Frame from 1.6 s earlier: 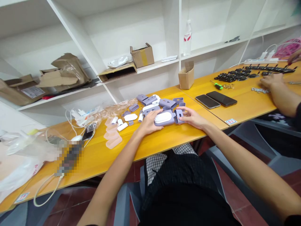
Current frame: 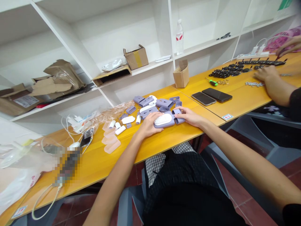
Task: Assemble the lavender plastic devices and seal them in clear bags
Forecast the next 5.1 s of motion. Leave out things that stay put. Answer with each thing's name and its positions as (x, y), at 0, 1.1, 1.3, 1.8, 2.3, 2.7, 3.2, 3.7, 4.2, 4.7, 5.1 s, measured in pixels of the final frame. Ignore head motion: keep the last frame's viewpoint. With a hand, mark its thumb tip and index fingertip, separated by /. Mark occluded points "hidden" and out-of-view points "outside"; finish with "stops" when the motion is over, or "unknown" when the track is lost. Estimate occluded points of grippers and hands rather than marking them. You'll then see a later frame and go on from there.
left hand: (162, 129)/(165, 115) (161, 128)/(163, 114) (161, 129)/(163, 114) (162, 129)/(165, 115) (163, 129)/(166, 115) (166, 128)/(168, 114) (163, 131)/(162, 113) (158, 126)/(156, 111) (156, 127)/(154, 112) stops
right hand: (173, 116)/(174, 112) (173, 114)/(173, 111) (172, 115)/(173, 111) (173, 117)/(172, 112) (173, 115)/(173, 112) (173, 111)/(173, 111) (174, 109)/(174, 111) (173, 122)/(172, 105) (174, 125)/(169, 109) (172, 126)/(168, 111) (171, 127)/(168, 111)

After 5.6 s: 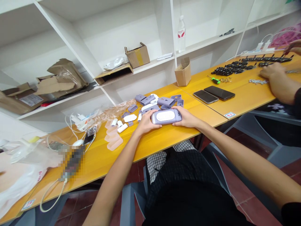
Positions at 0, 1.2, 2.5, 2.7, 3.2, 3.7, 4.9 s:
lavender device body with white oval panel: (166, 117) (162, 118) (164, 119) (163, 119) (162, 120) (160, 121) (160, 121)
lavender end cap: (178, 116) (173, 116) (176, 117) (175, 117) (174, 117) (171, 118) (171, 118)
left hand: (161, 126)/(159, 112) (157, 127)/(154, 115) (160, 129)/(159, 117) (160, 129)/(159, 117) (155, 131)/(149, 121) (152, 135)/(148, 126) (120, 118)/(117, 113)
right hand: (173, 124)/(170, 109) (173, 122)/(176, 118) (174, 125)/(172, 111) (173, 125)/(172, 111) (172, 124)/(171, 110) (174, 124)/(171, 116) (175, 124)/(172, 116)

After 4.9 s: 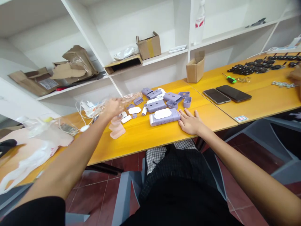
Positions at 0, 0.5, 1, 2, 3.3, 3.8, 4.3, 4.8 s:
lavender device body with white oval panel: (163, 116) (163, 116) (163, 116) (163, 116) (172, 115) (170, 124) (158, 130) (154, 130)
lavender end cap: (176, 114) (176, 114) (176, 114) (176, 114) (189, 113) (184, 121) (170, 128) (165, 129)
clear plastic bag: (104, 108) (107, 109) (117, 93) (149, 140) (141, 145) (138, 144) (135, 146) (133, 145)
translucent pink cover: (114, 116) (105, 118) (104, 118) stops
left hand: (124, 108)/(122, 103) (108, 110)/(104, 109) (110, 115)/(103, 106) (138, 139)/(134, 125) (152, 134)/(152, 135) (149, 132)/(150, 133) (150, 131)/(150, 129) (157, 139)/(155, 122)
right hand: (178, 120)/(177, 112) (178, 121)/(176, 113) (178, 115)/(176, 107) (169, 128)/(172, 121) (182, 116)/(179, 110) (181, 130)/(175, 118) (168, 137)/(163, 124) (163, 130)/(161, 123)

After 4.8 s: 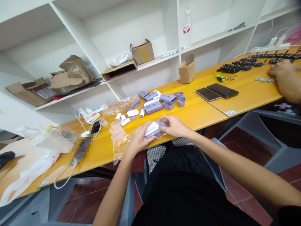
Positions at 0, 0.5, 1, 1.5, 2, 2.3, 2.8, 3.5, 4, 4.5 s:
lavender device body with white oval panel: (153, 130) (135, 139) (147, 133) (151, 131) (157, 132) (158, 132) (161, 130) (163, 132) (165, 133) (165, 132)
clear plastic bag: (134, 140) (139, 138) (147, 135) (156, 128) (158, 130) (159, 129) (161, 129) (163, 130) stops
left hand: (156, 137)/(153, 122) (161, 131)/(164, 118) (154, 140)/(153, 125) (157, 131)/(154, 118) (153, 129)/(151, 118) (160, 114)/(157, 118) (159, 111)/(159, 113) (161, 116)/(162, 112) (160, 111)/(159, 112) (162, 114)/(161, 112)
right hand: (161, 129)/(158, 122) (152, 136)/(152, 129) (156, 133)/(156, 117) (174, 119)/(169, 108) (177, 115)/(180, 104) (173, 115)/(177, 104) (175, 113)/(177, 105) (174, 113)/(176, 108) (173, 109)/(176, 110) (174, 111)/(175, 111)

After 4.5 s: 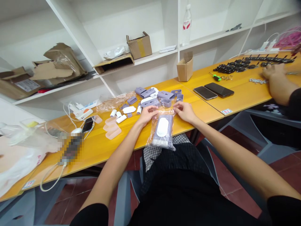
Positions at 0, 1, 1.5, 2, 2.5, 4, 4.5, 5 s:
left hand: (160, 112)/(158, 109) (154, 107)/(154, 110) (157, 112)/(157, 108) (159, 113)/(156, 108) (161, 114)/(158, 107) (159, 114)/(157, 107) (156, 114)/(154, 107) (156, 114)/(153, 107)

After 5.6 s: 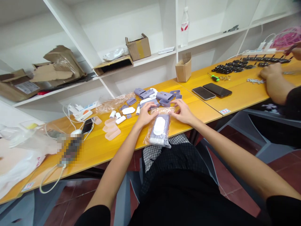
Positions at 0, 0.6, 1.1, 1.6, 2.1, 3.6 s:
lavender device body with white oval panel: (159, 129) (159, 129) (162, 131) (161, 129) (156, 118) (154, 117)
clear plastic bag: (159, 127) (159, 130) (162, 131) (161, 129) (157, 118) (155, 117)
left hand: (159, 113)/(157, 107) (158, 117)/(162, 115) (153, 124)/(158, 117) (147, 121)/(151, 114) (150, 131)/(145, 116) (136, 133)/(135, 125)
right hand: (169, 113)/(169, 104) (166, 124)/(161, 116) (170, 128)/(164, 115) (171, 126)/(168, 116) (167, 122)/(171, 120) (173, 114)/(170, 109)

